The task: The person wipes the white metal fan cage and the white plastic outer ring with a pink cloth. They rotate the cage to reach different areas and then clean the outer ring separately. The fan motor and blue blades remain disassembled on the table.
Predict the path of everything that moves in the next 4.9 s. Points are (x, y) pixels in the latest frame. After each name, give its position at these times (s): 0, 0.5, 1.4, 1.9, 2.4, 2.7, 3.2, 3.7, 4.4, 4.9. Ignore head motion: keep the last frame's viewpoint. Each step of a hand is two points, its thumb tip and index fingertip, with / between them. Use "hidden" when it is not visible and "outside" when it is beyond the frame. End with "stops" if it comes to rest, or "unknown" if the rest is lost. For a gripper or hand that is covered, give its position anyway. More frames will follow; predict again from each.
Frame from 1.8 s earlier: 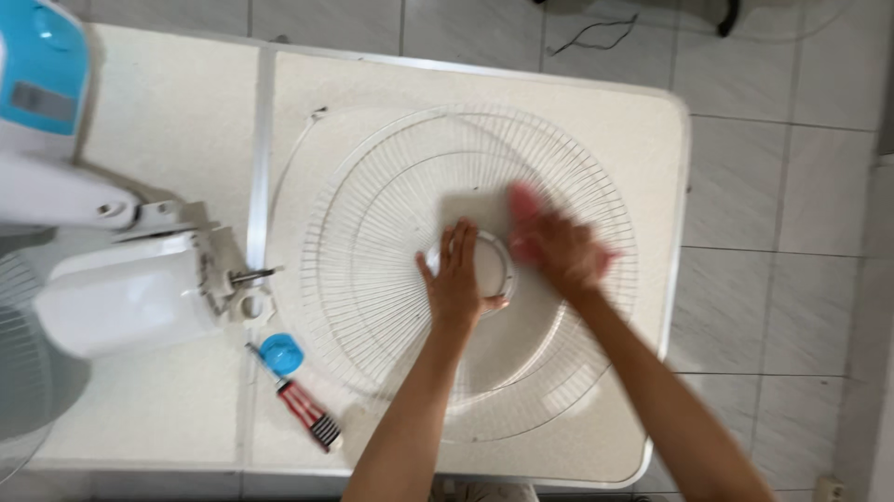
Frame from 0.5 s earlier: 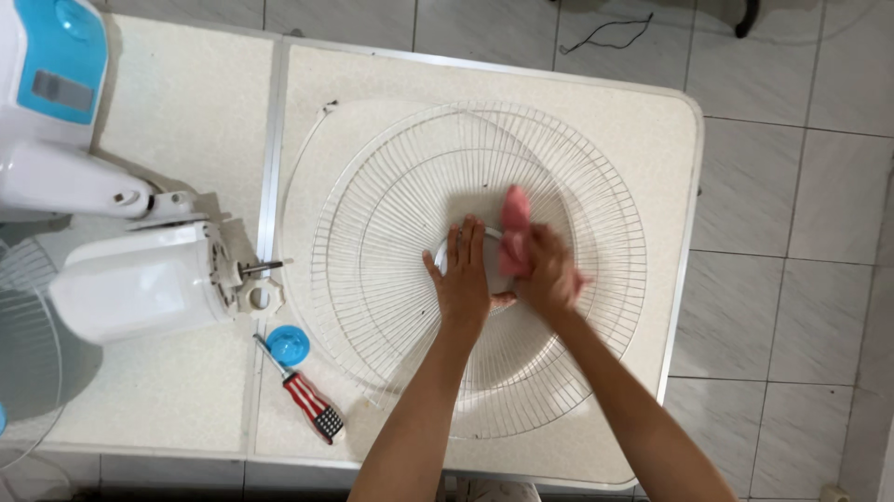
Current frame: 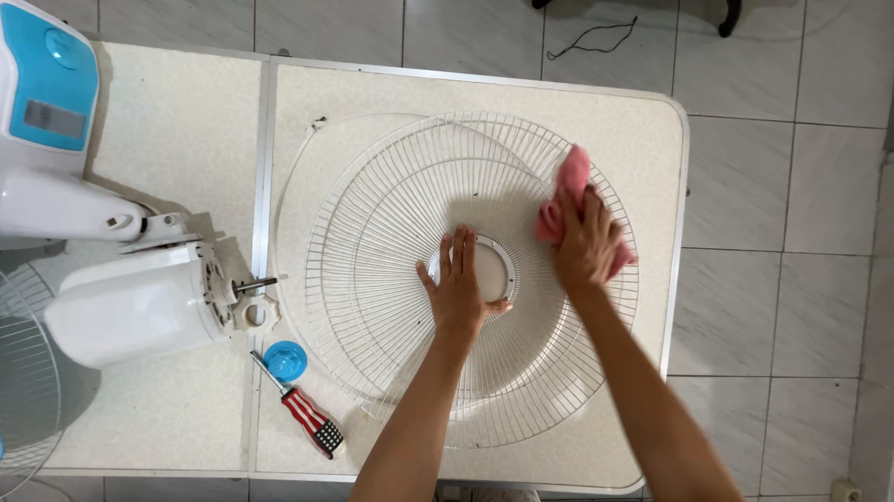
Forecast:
pink cloth: (576, 206) (573, 211) (596, 199) (524, 259) (501, 257) (554, 175) (504, 246) (541, 171) (558, 150) (499, 246)
left hand: (513, 312)/(469, 231) (512, 311)/(468, 232) (516, 308)/(468, 233) (509, 292)/(460, 232) (508, 318)/(469, 237) stops
right hand: (559, 221)/(558, 186) (562, 242)/(551, 206) (589, 222)/(579, 182) (517, 273)/(503, 244) (494, 275)/(486, 248) (526, 210)/(510, 186) (507, 254)/(490, 235) (537, 199)/(525, 161) (548, 176)/(535, 143) (509, 257)/(485, 222)

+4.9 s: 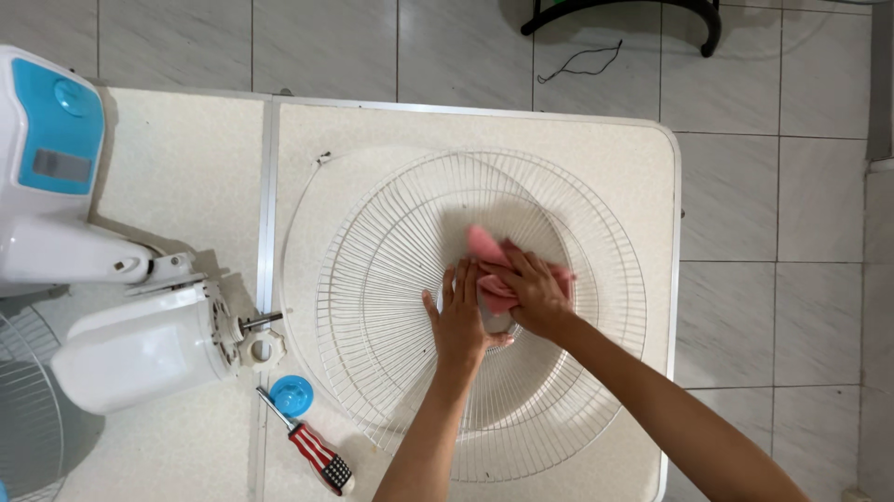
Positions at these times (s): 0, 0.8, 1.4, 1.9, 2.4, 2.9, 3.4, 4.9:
pink cloth: (503, 272) (513, 274) (523, 247) (537, 182) (514, 239) (530, 183) (512, 263) (510, 278)
left hand: (513, 345)/(473, 264) (512, 345)/(472, 264) (516, 336)/(474, 264) (525, 327)/(459, 271) (525, 325)/(461, 269) (528, 326)/(463, 268) (527, 325)/(465, 267) (523, 336)/(471, 266)
right hand: (513, 283)/(488, 249) (503, 289)/(488, 263) (520, 266)/(504, 251) (526, 207)/(513, 190) (512, 266)/(494, 236) (521, 210)/(513, 191) (509, 282)/(493, 258) (506, 295)/(491, 284)

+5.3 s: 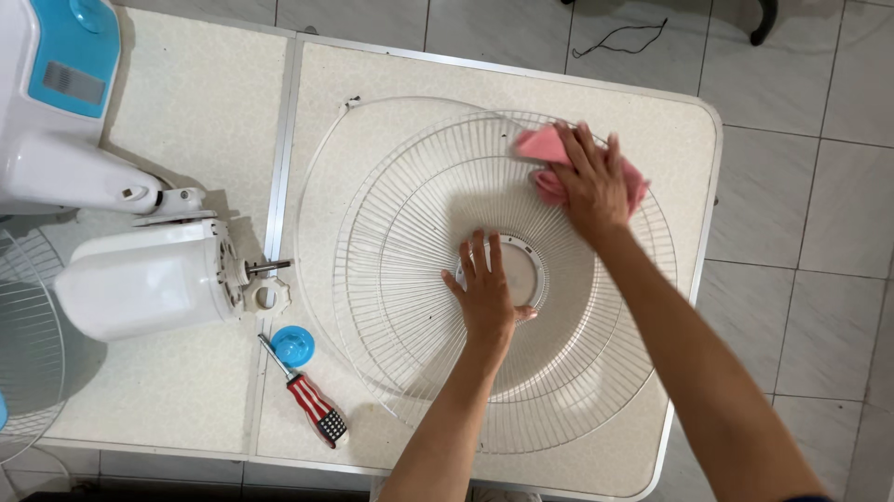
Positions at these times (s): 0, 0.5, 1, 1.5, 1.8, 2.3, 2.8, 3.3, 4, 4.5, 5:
pink cloth: (570, 167) (543, 227) (535, 230) (575, 163) (560, 207) (575, 163) (536, 258) (578, 189) (576, 167) (543, 247) (556, 206)
right hand: (562, 185)/(542, 161) (535, 242)/(523, 224) (526, 235)/(522, 214) (567, 188)/(555, 164) (548, 231)/(532, 215) (570, 187)/(557, 163) (536, 267)/(524, 251) (554, 198)/(556, 186) (562, 186)/(561, 166) (531, 261)/(527, 246) (542, 224)/(524, 214)

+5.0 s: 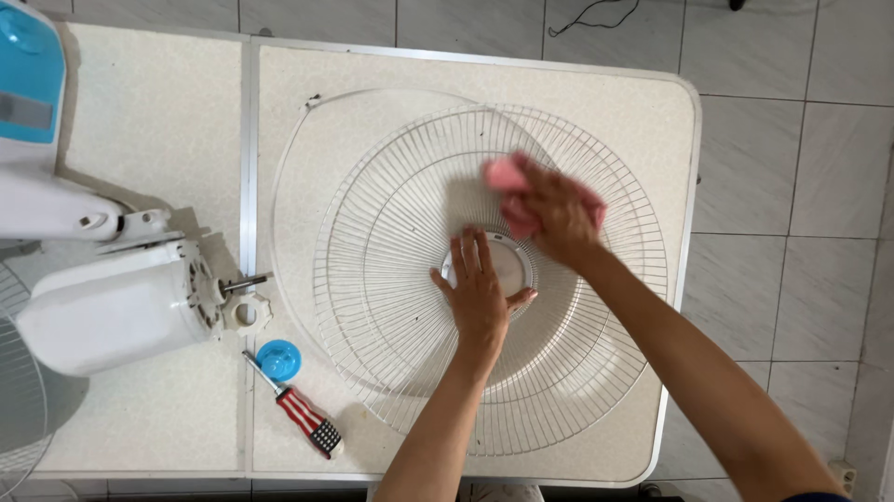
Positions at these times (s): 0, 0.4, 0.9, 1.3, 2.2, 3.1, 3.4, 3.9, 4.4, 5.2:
pink cloth: (534, 197) (522, 201) (515, 235) (536, 151) (552, 168) (556, 163) (517, 249) (559, 176) (541, 202) (553, 195)
left hand: (538, 297)/(475, 234) (526, 321)/(478, 234) (523, 319)/(480, 235) (528, 317)/(478, 233) (530, 317)/(480, 234) (529, 314)/(477, 232) (526, 317)/(481, 236) (529, 315)/(479, 232) stops
right hand: (522, 216)/(502, 207) (520, 220)/(509, 202) (529, 241)/(505, 222) (523, 178)/(518, 156) (545, 196)/(527, 177) (560, 179)/(537, 162) (519, 249)/(507, 248) (553, 187)/(540, 173) (533, 208)/(527, 193) (539, 211)/(529, 190)

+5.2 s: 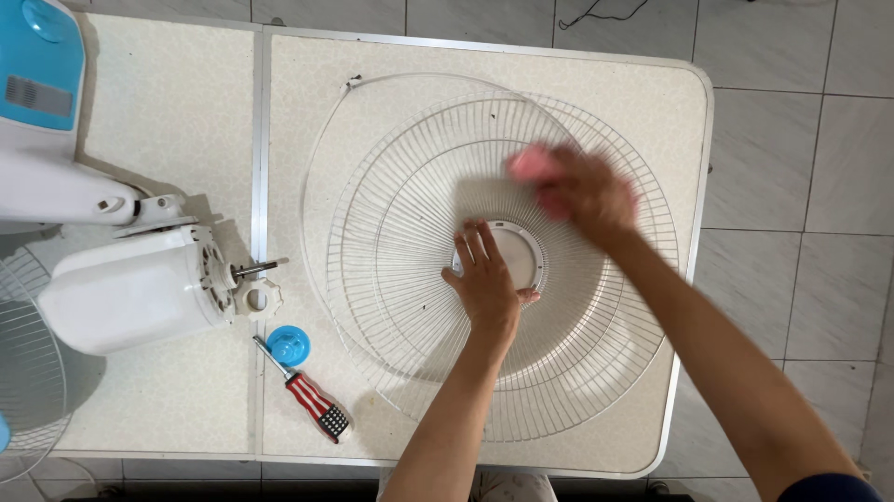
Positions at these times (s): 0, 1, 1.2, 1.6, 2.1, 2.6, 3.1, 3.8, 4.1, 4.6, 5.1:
pink cloth: (562, 183) (560, 171) (532, 230) (575, 152) (532, 236) (560, 195) (585, 144) (561, 186) (582, 150) (564, 213) (530, 240)
right hand: (548, 199)/(538, 178) (555, 187)/(539, 175) (528, 241)/(521, 234) (568, 178)/(554, 157) (516, 236)/(513, 232) (540, 198)/(530, 185) (573, 165)/(560, 144) (571, 204)/(543, 190) (571, 160)/(566, 147) (553, 226)/(549, 220) (527, 245)/(514, 238)

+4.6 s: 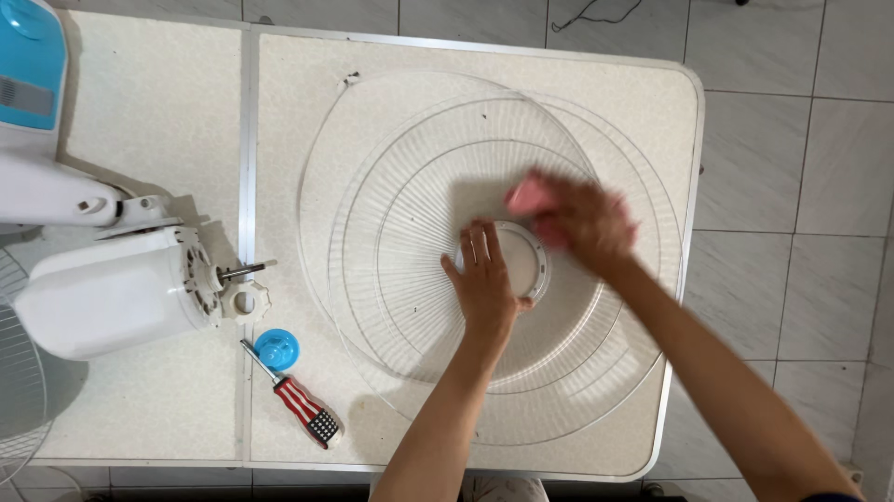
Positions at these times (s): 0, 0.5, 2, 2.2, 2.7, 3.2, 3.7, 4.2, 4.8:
pink cloth: (556, 212) (522, 240) (527, 247) (561, 186) (528, 240) (580, 154) (558, 204) (538, 243) (539, 213)
white wire fan cage: (504, 268) (506, 271) (511, 267) (517, 271) (512, 272) (516, 270) (515, 279) (520, 274) (523, 274)
left hand: (532, 307)/(483, 223) (540, 307)/(481, 229) (543, 311)/(481, 232) (547, 313)/(478, 232) (544, 314)/(478, 234) (551, 312)/(477, 234) (553, 314)/(478, 242) (548, 322)/(500, 234) (547, 324)/(500, 231)
right hand: (545, 224)/(541, 219) (519, 244)/(506, 238) (515, 261)/(507, 249) (545, 200)/(536, 181) (529, 246)/(520, 239) (578, 173)/(563, 144) (535, 221)/(525, 208) (528, 254)/(522, 243) (529, 230)/(520, 216)

